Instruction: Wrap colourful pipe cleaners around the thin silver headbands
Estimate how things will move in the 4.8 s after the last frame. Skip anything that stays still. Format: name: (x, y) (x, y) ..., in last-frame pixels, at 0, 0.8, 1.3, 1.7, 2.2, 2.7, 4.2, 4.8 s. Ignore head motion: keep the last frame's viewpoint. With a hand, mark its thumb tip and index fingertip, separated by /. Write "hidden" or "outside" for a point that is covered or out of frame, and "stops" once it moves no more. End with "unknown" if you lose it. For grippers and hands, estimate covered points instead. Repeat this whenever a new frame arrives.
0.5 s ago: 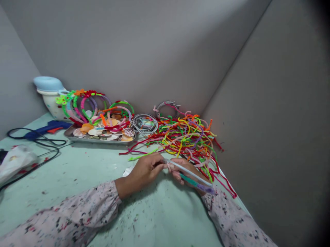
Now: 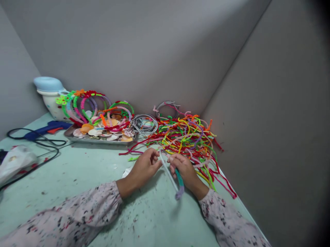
silver headband partly wrapped in purple, teal and pink: (173, 176) (162, 183) (161, 187) (160, 189) (161, 191) (166, 194) (193, 178) (196, 174)
left hand: (164, 160)/(161, 158) (164, 159)/(165, 162) (163, 160)/(165, 159) (163, 161)/(165, 159) (163, 161)/(164, 159) (163, 163)/(164, 163) (166, 170)/(170, 174) (169, 170)/(173, 173)
right hand: (170, 158)/(170, 163) (167, 161)/(167, 168) (167, 162)/(166, 167) (167, 164)/(165, 167) (167, 164)/(165, 168) (166, 165)/(165, 170) (170, 170)/(171, 176) (172, 170)/(172, 175)

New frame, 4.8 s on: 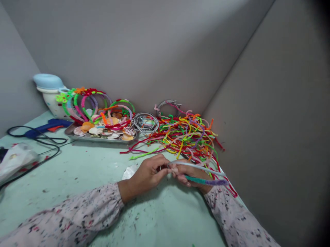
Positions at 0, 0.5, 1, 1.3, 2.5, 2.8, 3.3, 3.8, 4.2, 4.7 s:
silver headband partly wrapped in purple, teal and pink: (197, 174) (182, 181) (164, 186) (167, 187) (175, 180) (163, 186) (167, 188) (170, 191) (168, 185) (166, 191)
left hand: (170, 170)/(174, 173) (169, 165)/(170, 159) (167, 162)/(165, 165) (167, 162)/(166, 165) (167, 161)/(162, 165) (166, 161)/(163, 166) (163, 166)/(161, 171) (167, 164)/(165, 164) (165, 163)/(160, 168) (166, 164)/(162, 169)
right hand: (173, 170)/(173, 175) (171, 160)/(173, 166) (168, 162)/(169, 169) (169, 162)/(169, 168) (174, 157)/(173, 161) (169, 162)/(169, 168) (167, 168)/(170, 175) (175, 163)/(175, 166) (180, 154)/(171, 162) (172, 164)/(172, 171)

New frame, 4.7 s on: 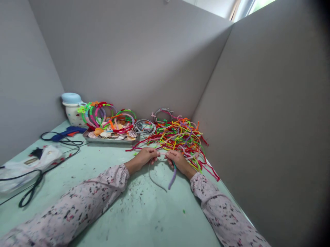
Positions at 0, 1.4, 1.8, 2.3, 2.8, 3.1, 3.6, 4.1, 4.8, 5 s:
right hand: (166, 153)/(166, 159) (169, 151)/(169, 158) (168, 152)/(165, 151) (166, 154)/(164, 154) (165, 157)/(162, 156) (168, 154)/(165, 152) (166, 157)/(162, 155) stops

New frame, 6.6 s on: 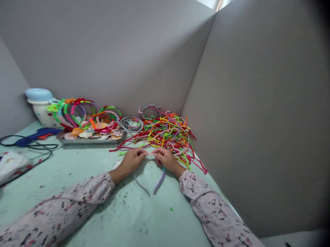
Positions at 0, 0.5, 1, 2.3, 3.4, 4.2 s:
left hand: (147, 154)/(147, 158) (146, 149)/(147, 151) (145, 150)/(146, 150) (145, 153)/(147, 152) (139, 145)/(140, 146) (141, 148)/(142, 149)
right hand: (155, 155)/(152, 154) (153, 155)/(151, 157) (184, 135)/(181, 132) (184, 126)/(181, 125) (159, 130)/(158, 129) (166, 125)/(164, 124)

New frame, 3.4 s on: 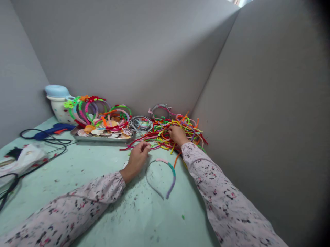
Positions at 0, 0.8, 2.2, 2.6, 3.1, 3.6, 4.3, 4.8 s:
lime green pipe cleaner: hidden hidden hidden hidden hidden (161, 138) (153, 124) (190, 158)
left hand: (150, 147)/(151, 147) (153, 149)/(153, 150) (153, 151)/(155, 152) (153, 151)/(154, 152) (159, 145)/(159, 146) (151, 141)/(151, 147) (127, 127)/(128, 129) (155, 150)/(156, 154)
right hand: (170, 131)/(168, 131) (177, 127)/(175, 126) (186, 128)/(185, 124) (156, 136)/(157, 134) (158, 143)/(153, 139) (160, 142)/(155, 135) (173, 134)/(172, 127) (160, 148)/(158, 145)

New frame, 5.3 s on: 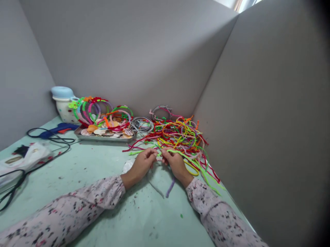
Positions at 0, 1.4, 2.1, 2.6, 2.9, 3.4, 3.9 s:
lime green pipe cleaner: (190, 161) (195, 154) (202, 166) (199, 150) (207, 156) (202, 156) (206, 149)
left hand: (157, 154)/(158, 155) (159, 163)/(157, 165) (158, 157)/(157, 159) (158, 161)/(157, 163) (159, 159)/(159, 160) (158, 162)/(156, 164) (161, 162)/(161, 163)
right hand: (163, 149)/(161, 153) (161, 153)/(163, 162) (164, 151)/(165, 161) (164, 151)/(165, 161) (165, 150)/(167, 160) (163, 151)/(165, 162) (167, 148)/(168, 158)

